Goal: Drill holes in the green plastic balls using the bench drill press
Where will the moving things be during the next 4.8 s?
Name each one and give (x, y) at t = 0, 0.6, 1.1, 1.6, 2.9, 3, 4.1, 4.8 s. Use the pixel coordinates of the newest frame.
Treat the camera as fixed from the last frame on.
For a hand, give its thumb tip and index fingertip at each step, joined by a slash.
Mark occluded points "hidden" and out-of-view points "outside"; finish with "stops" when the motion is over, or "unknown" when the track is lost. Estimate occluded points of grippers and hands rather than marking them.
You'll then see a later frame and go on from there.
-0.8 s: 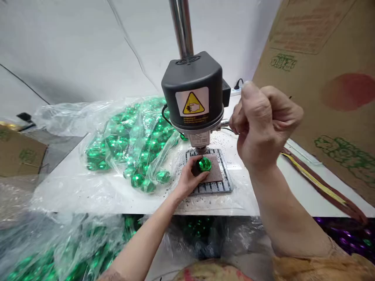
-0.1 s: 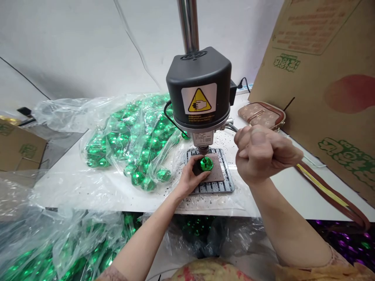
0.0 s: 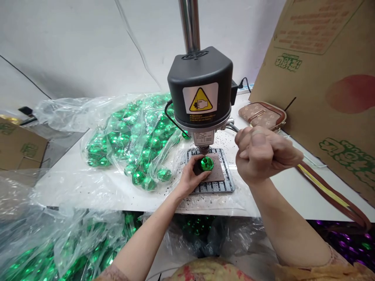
shiny green plastic ball: (207, 164) (207, 164) (213, 226) hidden hidden hidden hidden hidden
shiny green plastic ball: (186, 134) (186, 134) (186, 134) (186, 134) (195, 159) (196, 160) (208, 164) (207, 163)
left hand: (210, 170)/(204, 157) (210, 170)/(203, 157) (217, 237)/(222, 220) (184, 147)/(188, 144) (196, 160)/(193, 150) (197, 160)/(194, 151) (209, 169)/(204, 156) (210, 169)/(204, 157)
right hand: (248, 132)/(258, 160) (244, 144)/(255, 166) (253, 89)/(258, 130) (258, 90)/(256, 130) (259, 99)/(253, 134) (259, 99)/(253, 134) (258, 113)/(251, 146) (246, 137)/(255, 161)

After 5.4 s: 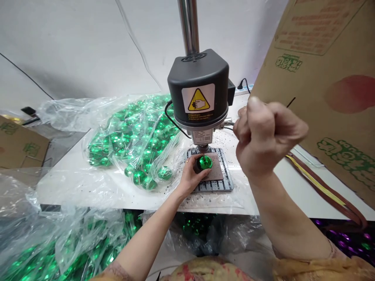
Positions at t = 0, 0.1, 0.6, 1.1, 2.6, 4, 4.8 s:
shiny green plastic ball: (206, 162) (203, 164) (204, 228) hidden hidden hidden hidden
shiny green plastic ball: (165, 173) (165, 173) (165, 173) (164, 175) (200, 162) (206, 162) (206, 162)
left hand: (210, 168)/(203, 155) (208, 169)/(201, 157) (206, 245)/(215, 235) (165, 168)/(169, 163) (198, 166)/(196, 155) (211, 169)/(204, 156) (211, 169)/(204, 157)
right hand: (249, 107)/(251, 141) (246, 85)/(250, 124) (251, 86)/(251, 121) (252, 89)/(250, 127) (252, 99)/(249, 134) (251, 122)/(252, 151) (241, 142)/(253, 163)

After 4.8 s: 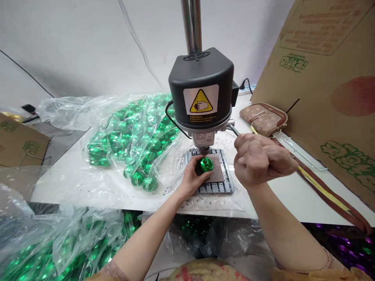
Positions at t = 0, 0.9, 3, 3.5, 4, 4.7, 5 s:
drill press feed lever: (236, 133) (233, 126) (240, 124) (251, 118) (252, 117) (250, 122) (251, 122)
shiny green plastic ball: (207, 165) (206, 231) hidden hidden hidden hidden hidden
shiny green plastic ball: hidden hidden (238, 135) (276, 152) (324, 173) (201, 163) (205, 164)
left hand: (211, 170)/(205, 158) (202, 240)/(216, 238) (235, 241)/(236, 244) unknown
right hand: (245, 146)/(256, 167) (259, 91)/(258, 130) (259, 100)/(251, 138) (258, 99)/(256, 138) (261, 101)/(259, 141) (260, 101)/(259, 141) (259, 101)/(256, 142)

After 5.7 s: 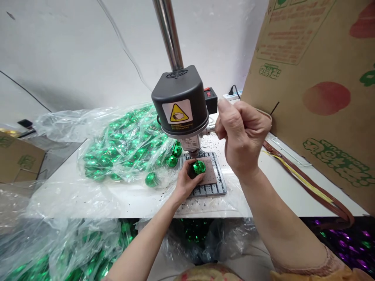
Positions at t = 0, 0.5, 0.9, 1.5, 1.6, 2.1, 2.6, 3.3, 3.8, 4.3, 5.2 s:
drill press feed lever: (214, 130) (212, 133) (213, 136) (214, 139) (211, 136) (207, 132) (206, 131) (208, 131) (209, 130) (210, 129) (212, 134)
shiny green plastic ball: (199, 167) (194, 166) (191, 165) (191, 166) (191, 167) (200, 227) hidden hidden hidden hidden hidden
shiny green plastic ball: (172, 162) (172, 162) (172, 162) (172, 162) (172, 162) (172, 162) (169, 156) (182, 167) (192, 165) (199, 168) (198, 168)
left hand: (204, 172)/(197, 161) (204, 173)/(197, 161) (204, 173)/(197, 162) (205, 173)/(197, 162) (205, 172)/(197, 161) (208, 253)/(218, 247) (173, 163)/(176, 156) (186, 169)/(181, 159) (197, 170)/(191, 157) (204, 174)/(198, 160) (204, 173)/(197, 162)
right hand: (219, 102)/(224, 134) (223, 127)/(229, 155) (222, 142)/(237, 162) (220, 150)/(236, 168) (221, 133)/(233, 157) (223, 99)/(227, 129) (221, 98)/(226, 131) (221, 102)/(225, 132) (221, 101)/(228, 135) (217, 99)/(226, 130) (222, 131)/(233, 157)

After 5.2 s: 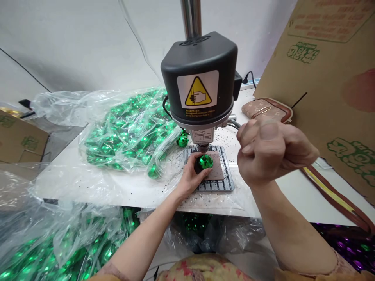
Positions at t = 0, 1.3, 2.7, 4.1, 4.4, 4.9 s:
drill press feed lever: (237, 126) (241, 122) (239, 120) (242, 120) (240, 124) (239, 126)
shiny green plastic ball: (182, 140) (182, 140) (186, 141) (207, 162) stops
left hand: (211, 168)/(204, 155) (207, 169)/(198, 158) (190, 138)/(186, 135) (211, 168)/(204, 154) stops
right hand: (255, 122)/(260, 157) (260, 72)/(261, 121) (267, 84)/(262, 131) (266, 78)/(260, 128) (267, 112)/(260, 152) (256, 129)/(260, 161)

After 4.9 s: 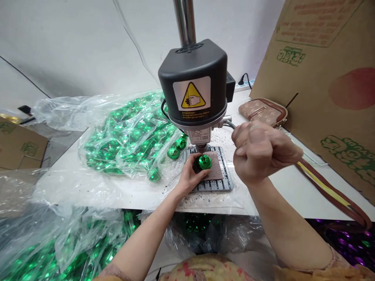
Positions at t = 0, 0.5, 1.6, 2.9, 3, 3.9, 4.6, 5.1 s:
drill press feed lever: (233, 126) (233, 129) (229, 121) (238, 119) (238, 119) (233, 124) (234, 128) (233, 122)
shiny green plastic ball: (173, 152) (173, 152) (170, 155) (201, 160) (203, 160) (206, 162) stops
left hand: (211, 169)/(203, 154) (211, 169)/(203, 155) (178, 164)/(181, 157) (203, 165)/(197, 153) (205, 167)/(200, 154) (209, 168)/(203, 155) stops
right hand: (247, 128)/(253, 158) (240, 144)/(254, 166) (252, 86)/(252, 129) (255, 91)/(251, 131) (255, 91)/(251, 130) (250, 118)/(247, 152) (242, 138)/(254, 162) (248, 105)/(249, 141)

